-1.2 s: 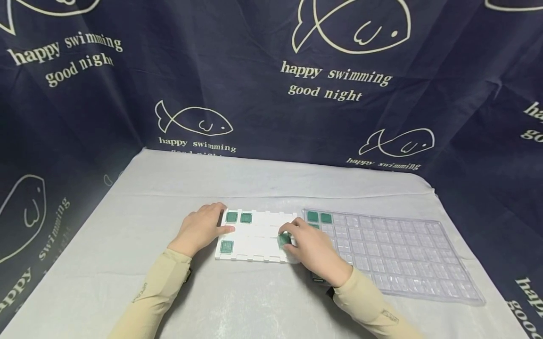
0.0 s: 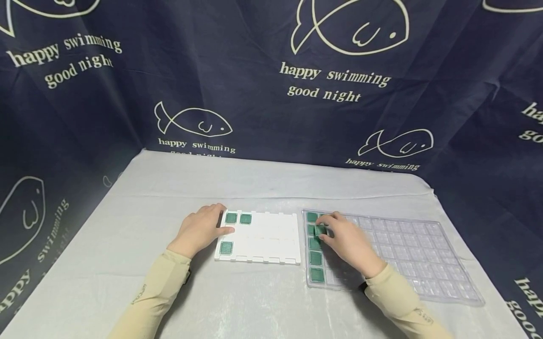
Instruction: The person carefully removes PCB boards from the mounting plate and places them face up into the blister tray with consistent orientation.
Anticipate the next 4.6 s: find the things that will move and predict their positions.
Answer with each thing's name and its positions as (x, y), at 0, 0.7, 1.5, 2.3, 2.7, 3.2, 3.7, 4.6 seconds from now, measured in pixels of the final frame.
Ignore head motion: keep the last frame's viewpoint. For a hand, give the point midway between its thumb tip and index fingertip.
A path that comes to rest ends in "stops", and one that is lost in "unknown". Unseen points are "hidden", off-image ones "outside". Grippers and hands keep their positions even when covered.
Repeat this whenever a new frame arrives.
right hand: (324, 231) (330, 231) (330, 231) (330, 232) (330, 231) (329, 230) (325, 230) (304, 224)

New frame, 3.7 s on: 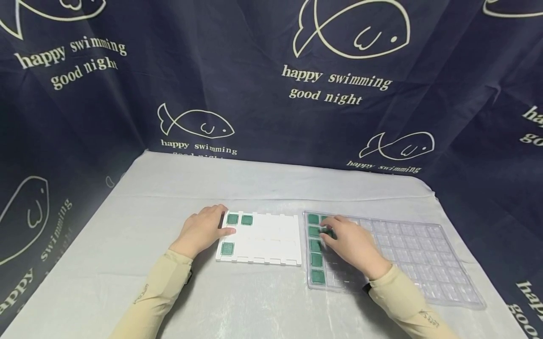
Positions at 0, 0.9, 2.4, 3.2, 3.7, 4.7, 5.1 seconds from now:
right hand: (326, 231) (305, 226) (253, 219) stops

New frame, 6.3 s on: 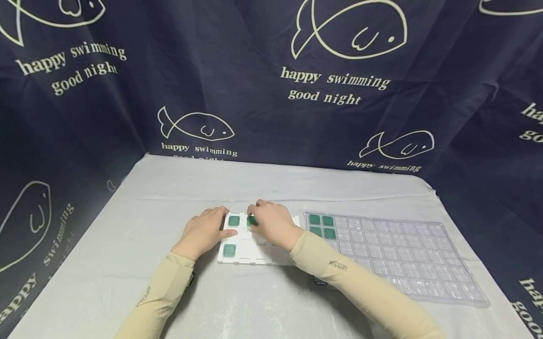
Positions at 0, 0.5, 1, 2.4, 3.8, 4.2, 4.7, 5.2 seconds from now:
small green square PCB: (252, 220) (259, 221) (270, 225) (312, 236) (333, 247) stops
right hand: (254, 222) (262, 223) (271, 227) (314, 239) (337, 249) stops

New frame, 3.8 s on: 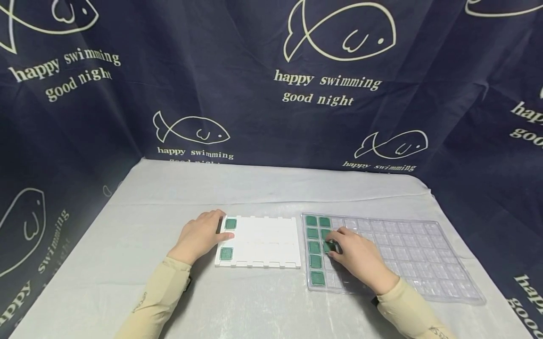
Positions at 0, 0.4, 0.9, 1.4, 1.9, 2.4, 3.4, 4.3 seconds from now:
right hand: (333, 249) (333, 250) (333, 249) (332, 249) (327, 247) (316, 243) (274, 246) (237, 254)

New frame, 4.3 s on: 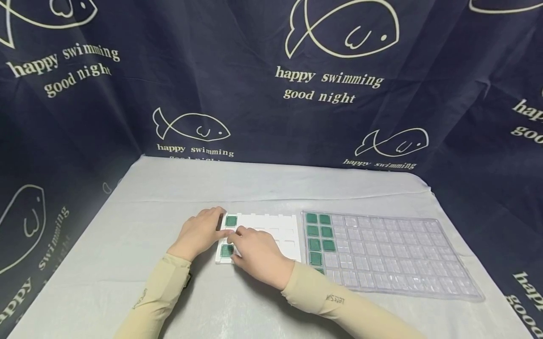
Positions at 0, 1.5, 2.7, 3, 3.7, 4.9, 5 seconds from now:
small green square PCB: (227, 250) (226, 251) (233, 250) (236, 249) (240, 249) (273, 247) (278, 246)
right hand: (238, 251) (234, 250) (237, 251) (240, 251) (245, 252) (278, 249) (282, 248)

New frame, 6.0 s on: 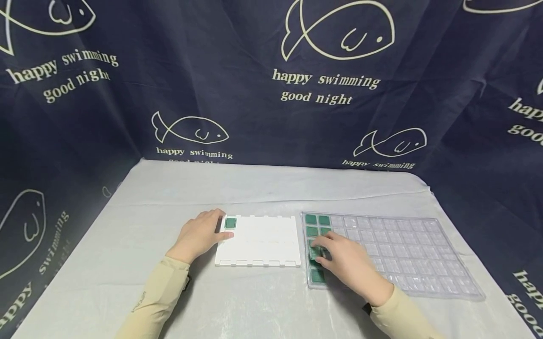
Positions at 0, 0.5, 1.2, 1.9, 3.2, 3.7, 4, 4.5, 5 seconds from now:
small green square PCB: (316, 252) (328, 257) (331, 259) (329, 260) (329, 261) hidden hidden hidden hidden
right hand: (320, 255) (332, 260) (336, 261) (336, 262) (330, 252) (319, 241) (313, 237) (299, 229) (284, 223)

